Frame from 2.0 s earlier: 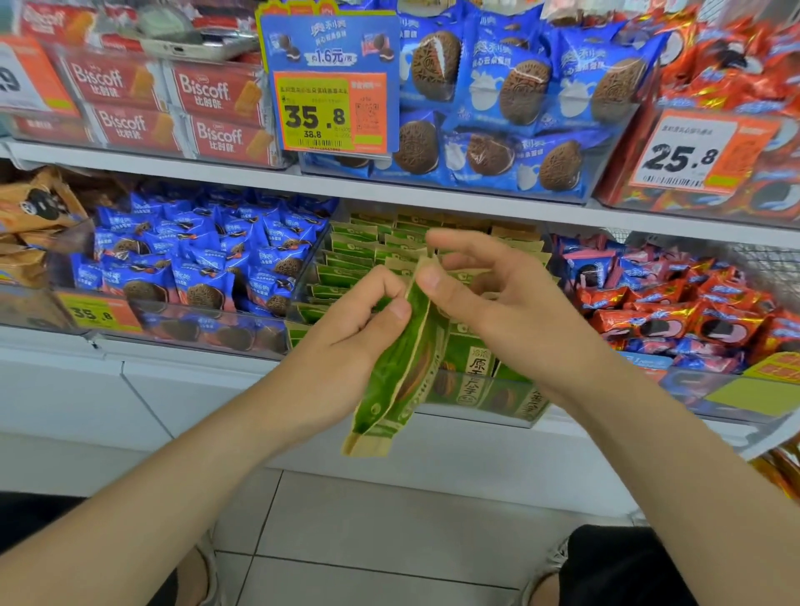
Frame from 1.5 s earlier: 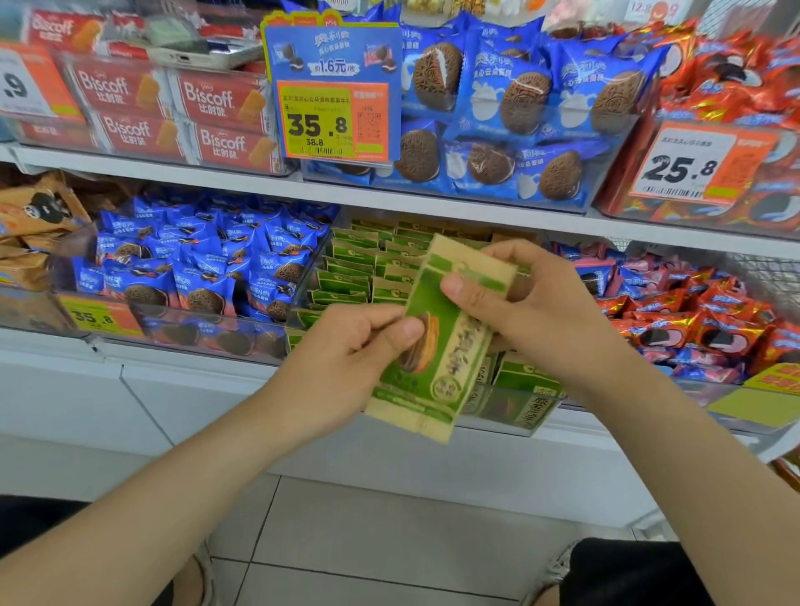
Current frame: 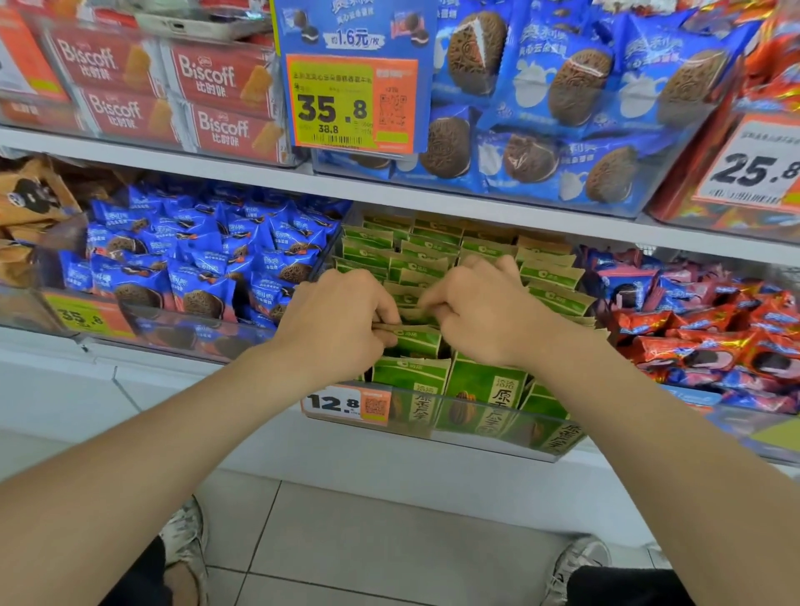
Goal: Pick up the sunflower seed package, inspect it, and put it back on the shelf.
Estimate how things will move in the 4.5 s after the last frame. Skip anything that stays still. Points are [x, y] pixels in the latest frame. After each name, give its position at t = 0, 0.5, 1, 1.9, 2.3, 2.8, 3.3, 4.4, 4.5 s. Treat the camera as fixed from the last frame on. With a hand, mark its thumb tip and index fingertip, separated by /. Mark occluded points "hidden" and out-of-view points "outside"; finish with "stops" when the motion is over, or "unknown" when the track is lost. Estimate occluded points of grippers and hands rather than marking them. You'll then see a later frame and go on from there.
green sunflower seed packet: [406, 297] [409, 300] [425, 289] [420, 337] [409, 339] [418, 374] [402, 302] [444, 279] [436, 272]
left hand: [395, 334]/[395, 343] [419, 336]/[398, 343] [416, 361]/[408, 340] [390, 272]/[382, 262] [384, 277]/[394, 281] [410, 299]/[416, 317] [394, 248]/[389, 285] [418, 329]/[428, 314] [406, 324]/[407, 307]
right hand: [445, 300]/[410, 307] [417, 297]/[416, 279] [460, 264]/[462, 267] [485, 270]/[451, 279] [450, 308]/[421, 291] [440, 315]/[416, 344] [412, 339]/[423, 350] [482, 285]/[468, 288] [496, 286]/[453, 301]

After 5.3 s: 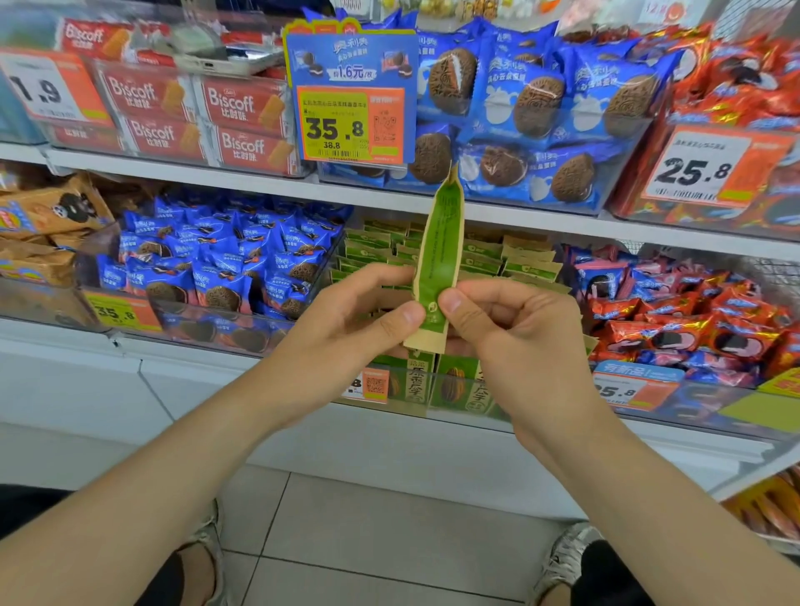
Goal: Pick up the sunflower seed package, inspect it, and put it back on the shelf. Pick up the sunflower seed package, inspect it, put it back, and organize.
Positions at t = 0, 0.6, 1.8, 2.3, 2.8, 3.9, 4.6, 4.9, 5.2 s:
green sunflower seed packet: [439, 260] [404, 358] [458, 332] [436, 338] [436, 295] [416, 282] [401, 307] hidden hidden
green sunflower seed packet: hidden hidden hidden hidden hidden hidden [408, 274] [412, 289] [415, 293]
left hand: [417, 308]/[425, 284] [407, 290]/[408, 307] [437, 344]/[440, 313] [421, 330]/[422, 297] [400, 286]/[399, 266] [405, 318]/[404, 329] [406, 318]/[387, 306] [403, 309]/[391, 315] [405, 301]/[390, 332]
right hand: [448, 302]/[442, 300] [435, 294]/[418, 323] [463, 314]/[470, 295] [444, 342]/[441, 304] [453, 315]/[461, 259] [434, 280]/[434, 284] [418, 294]/[418, 323] [414, 288]/[416, 271] [420, 285]/[412, 260]

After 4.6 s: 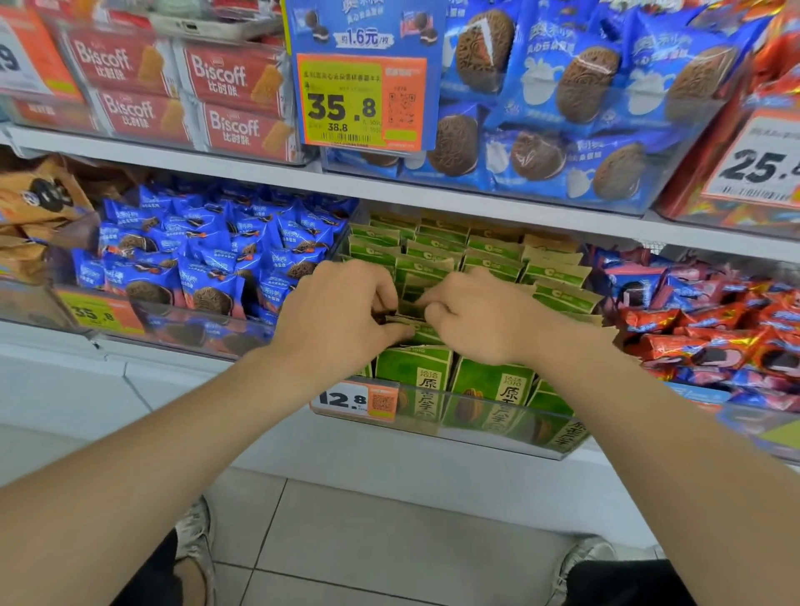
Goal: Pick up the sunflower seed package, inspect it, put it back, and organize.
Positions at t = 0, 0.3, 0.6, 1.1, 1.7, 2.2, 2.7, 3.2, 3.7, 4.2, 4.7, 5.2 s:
green sunflower seed packet: [421, 277] [425, 295] [428, 298] [434, 277] [430, 281] [473, 217] [437, 303] [455, 334] [439, 315] [432, 310] [450, 289] [435, 247]
left hand: [420, 329]/[398, 314] [417, 320]/[401, 324] [420, 312]/[402, 346] [445, 366]/[421, 328] [446, 381]/[421, 321] [358, 270]/[376, 272] [377, 255]/[396, 266] [470, 288]/[457, 290] [425, 275]/[420, 310] [432, 269]/[430, 298] [462, 330]/[447, 287] [425, 278]/[436, 231]
right hand: [433, 301]/[431, 332] [428, 293]/[429, 274] [433, 289]/[424, 261] [437, 253]/[449, 238] [437, 260]/[446, 264] [547, 176]/[537, 182] [483, 263]/[471, 283] [479, 256]/[448, 288] [464, 259]/[448, 304] [426, 310]/[446, 311] [453, 268]/[464, 267] [442, 295]/[438, 246]

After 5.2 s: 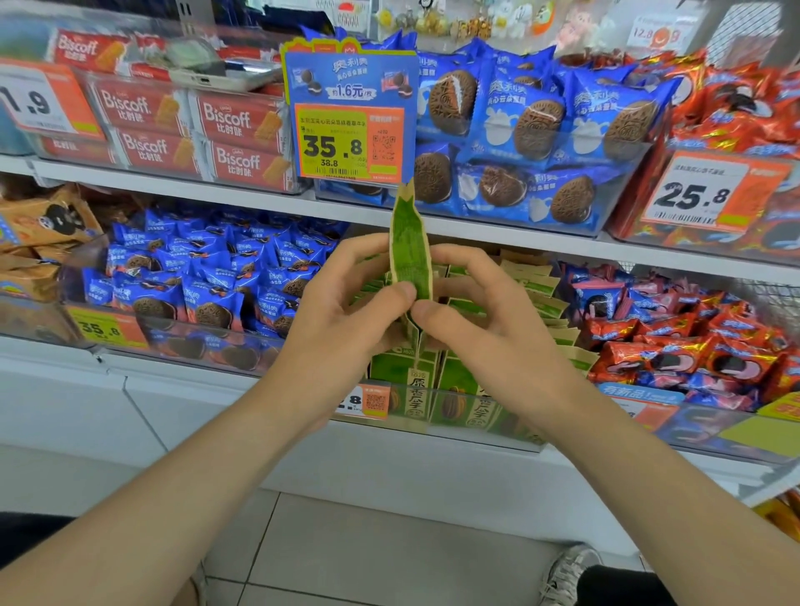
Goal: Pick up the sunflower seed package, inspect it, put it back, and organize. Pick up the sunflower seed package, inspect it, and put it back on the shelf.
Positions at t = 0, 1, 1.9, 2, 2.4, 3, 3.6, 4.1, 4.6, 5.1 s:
green sunflower seed packet: [411, 265] [412, 263] [436, 290] [438, 293] [403, 269] [420, 283] [411, 369] [420, 414] [445, 325] [445, 266]
left hand: [403, 291]/[413, 251] [392, 307]/[398, 308] [425, 332]/[415, 292] [417, 331]/[419, 296] [385, 315]/[379, 298] [415, 354]/[406, 324] [410, 303]/[412, 326] [420, 344]/[420, 369] [423, 333]/[436, 324] [405, 325]/[384, 318]
right hand: [418, 306]/[414, 263] [412, 324]/[424, 323] [424, 325]/[460, 264] [434, 311]/[446, 274] [454, 304]/[431, 309] [446, 309]/[432, 315] [432, 307]/[435, 349] [421, 363]/[445, 360] [451, 328]/[463, 289] [444, 270]/[466, 238]

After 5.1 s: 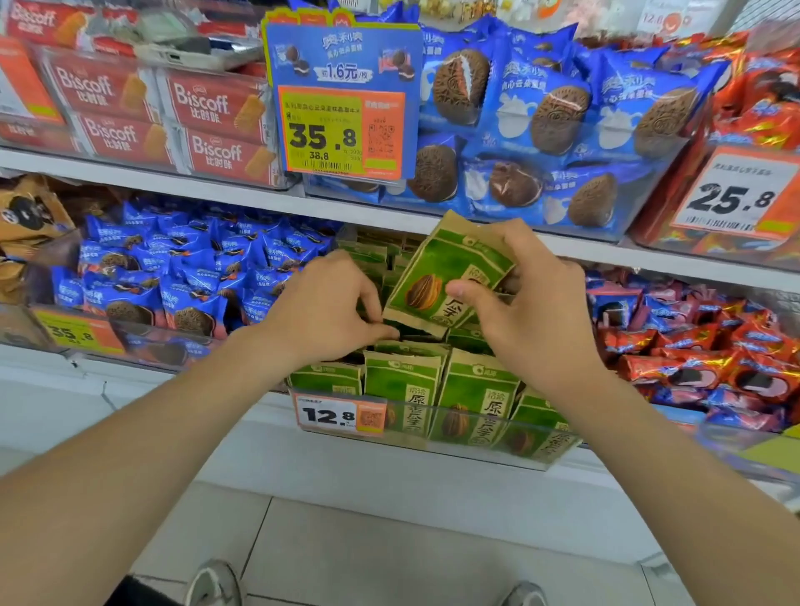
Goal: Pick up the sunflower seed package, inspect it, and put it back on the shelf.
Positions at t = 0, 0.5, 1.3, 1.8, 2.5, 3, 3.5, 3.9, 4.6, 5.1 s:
green sunflower seed packet: [450, 277] [415, 307] [415, 317] [401, 326] [407, 325] [409, 309] [407, 326] [416, 328] hidden hidden
left hand: [404, 336]/[380, 328] [396, 341]/[386, 325] [412, 351]/[397, 347] [397, 351]/[390, 334] [373, 330]/[390, 339] [397, 310]/[386, 330] [406, 290]/[394, 307] [432, 343]/[417, 339] [452, 362]/[413, 317] [447, 365]/[397, 354]
right hand: [449, 278]/[473, 243] [431, 304]/[422, 291] [413, 357]/[407, 297] [429, 339]/[408, 319] [417, 318]/[416, 320] [441, 303]/[434, 318] [430, 308]/[428, 335] [416, 310]/[416, 289] [444, 273]/[435, 268] [442, 283]/[445, 282]

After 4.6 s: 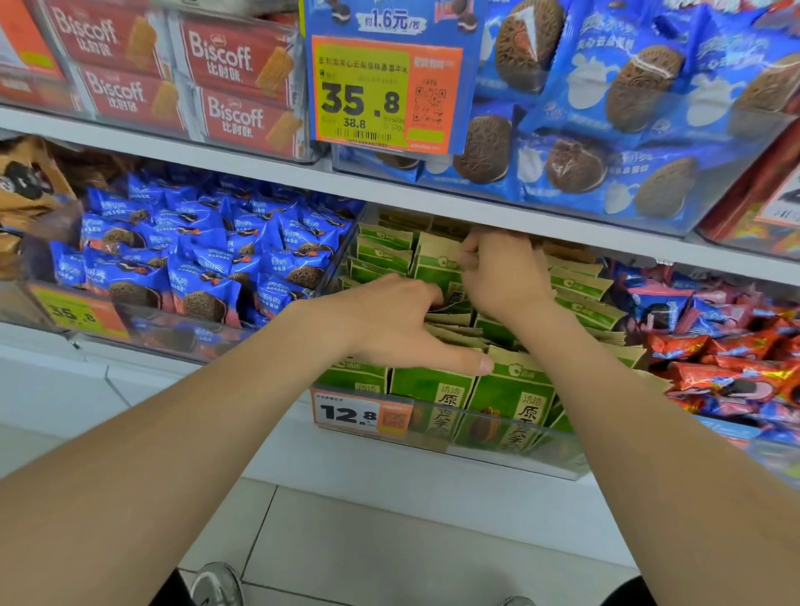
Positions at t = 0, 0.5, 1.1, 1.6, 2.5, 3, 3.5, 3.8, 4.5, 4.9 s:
green sunflower seed packet: [444, 275] [458, 287] [561, 367] [558, 386] [528, 323] [629, 351] [618, 363] [635, 395] [636, 346] [668, 352]
left hand: [490, 364]/[440, 311] [488, 368]/[425, 351] [448, 250]/[456, 261] [487, 248]/[475, 276] [437, 223]/[451, 254] [512, 365]/[502, 376] [477, 363]/[474, 386] [458, 352]/[455, 378] [486, 328]/[471, 310] [482, 406]/[503, 321]
right hand: [475, 263]/[464, 258] [479, 275]/[483, 274] [563, 237]/[555, 224] [522, 269]/[485, 276] [442, 358]/[474, 335] [519, 316]/[507, 349] [516, 330]/[488, 353] [507, 328]/[490, 319] [509, 336]/[510, 341] [521, 336]/[512, 330]

